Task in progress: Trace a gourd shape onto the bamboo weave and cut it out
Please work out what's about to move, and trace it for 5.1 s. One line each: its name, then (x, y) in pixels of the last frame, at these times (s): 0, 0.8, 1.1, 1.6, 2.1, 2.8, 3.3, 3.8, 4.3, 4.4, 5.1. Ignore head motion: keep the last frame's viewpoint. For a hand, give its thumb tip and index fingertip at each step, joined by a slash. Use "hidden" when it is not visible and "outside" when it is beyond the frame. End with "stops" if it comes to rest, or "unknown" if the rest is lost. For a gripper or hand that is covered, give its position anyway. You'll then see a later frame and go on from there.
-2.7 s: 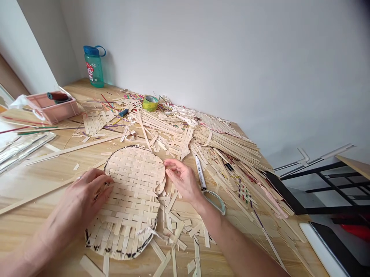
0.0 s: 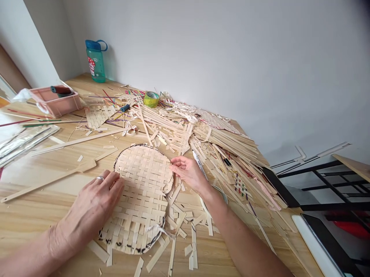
flat bamboo fan handle: (62, 175) (62, 175) (62, 175) (62, 175) (62, 175) (62, 175) (62, 175) (67, 173) (70, 172) stops
left hand: (115, 187)/(119, 194) (114, 190)/(121, 195) (105, 179)/(113, 181) (109, 180)/(116, 180) (116, 185)/(125, 183) (120, 191)/(127, 190) (122, 188)/(129, 190) (76, 169)/(79, 171) (100, 166)/(103, 165) (109, 169)/(112, 170) (115, 178)/(120, 177)
right hand: (167, 167)/(170, 164) (167, 177)/(168, 162) (170, 183)/(167, 160) (170, 185)/(166, 161) (171, 185)/(166, 161) (134, 171)/(131, 157) (128, 178)/(130, 160) (129, 179)/(130, 161) (127, 178)/(130, 161) (126, 178)/(130, 161) (132, 181)/(133, 163)

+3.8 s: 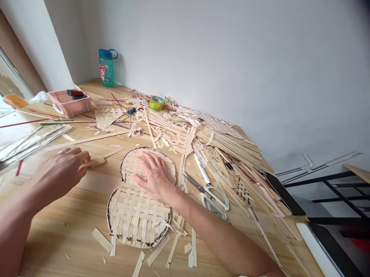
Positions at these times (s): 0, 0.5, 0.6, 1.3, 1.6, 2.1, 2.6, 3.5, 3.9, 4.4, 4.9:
small woven bamboo template: (146, 182) (146, 182) (146, 182) (151, 185) (151, 185) (151, 185) (151, 184) (142, 192) stops
left hand: (86, 164)/(89, 166) (108, 162)/(110, 162) (117, 166)/(118, 167) (122, 173)/(126, 173) (120, 173)/(126, 174) (133, 180)/(137, 177) (131, 179)/(135, 176) (125, 177)/(124, 176) (124, 175)/(124, 174) (123, 174)/(124, 174) (122, 171)/(120, 171)
right hand: (134, 176)/(135, 160) (132, 175)/(135, 159) (132, 175)/(135, 159) (137, 178)/(139, 161) (140, 175)/(141, 158) (138, 176)/(142, 160) (168, 153)/(163, 144) (169, 167)/(166, 164) (169, 169)/(167, 163) (169, 168)/(171, 165) (167, 166)/(170, 163)

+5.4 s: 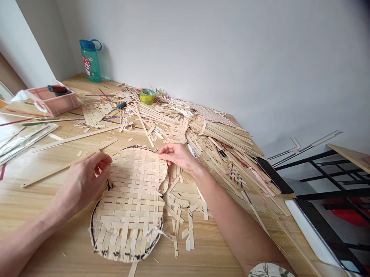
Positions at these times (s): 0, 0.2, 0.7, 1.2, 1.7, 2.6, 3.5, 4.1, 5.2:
left hand: (109, 166)/(110, 168) (110, 167)/(111, 168) (108, 165)/(109, 166) (109, 167)/(112, 167) (112, 171)/(114, 177) (122, 180)/(118, 183) (106, 170)/(111, 165) (107, 171)/(111, 164) (107, 168)/(110, 166)
right hand: (157, 157)/(161, 155) (158, 157)/(160, 155) (156, 154)/(160, 153) (156, 154)/(160, 153) (155, 154)/(159, 153) (134, 173)/(127, 159) (128, 189)/(125, 166) (125, 194)/(124, 169) (119, 205)/(122, 179)

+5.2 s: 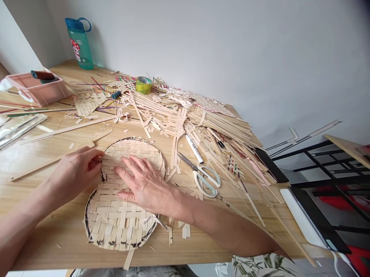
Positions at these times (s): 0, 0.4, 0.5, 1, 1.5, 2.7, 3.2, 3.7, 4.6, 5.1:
small woven bamboo template: (129, 178) (130, 177) (130, 177) (130, 179) (123, 181) (120, 176) stops
gourd-shaped bamboo weave with black outline: (124, 197) (124, 197) (124, 197) (125, 201) (114, 201) (104, 192) stops
white marker with black end: (194, 150) (194, 150) (194, 150) (194, 150) (194, 150) (195, 141) (134, 114) (134, 124) (143, 122) (141, 123)
left hand: (101, 161)/(104, 158) (108, 156)/(112, 148) (126, 166)/(132, 152) (131, 173)/(136, 157) (122, 174)/(135, 166) (131, 173)/(137, 161) stops
right hand: (115, 197)/(117, 171) (114, 196)/(116, 171) (114, 196)/(118, 171) (133, 172)/(127, 170) (141, 172)/(138, 160) (189, 138)/(185, 136) (126, 119)/(126, 118) (123, 126)/(129, 129) (138, 129)/(142, 131) (135, 130)/(137, 133)

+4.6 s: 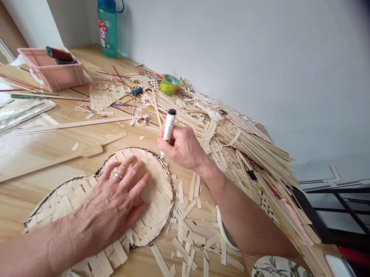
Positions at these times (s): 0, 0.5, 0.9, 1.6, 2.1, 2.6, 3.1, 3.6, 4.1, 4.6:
white marker with black end: (168, 132) (164, 133) (161, 133) (158, 132) (156, 131) (152, 132) (153, 131) (143, 128) (139, 129) (130, 132)
right hand: (159, 140)/(163, 144) (154, 140)/(157, 144) (152, 139)/(153, 144) (148, 137)/(150, 141) (145, 136)/(149, 141) (140, 136)/(144, 140) (141, 136)/(143, 139) (135, 136)/(140, 139) (130, 138)/(136, 140) (124, 142)/(131, 145)

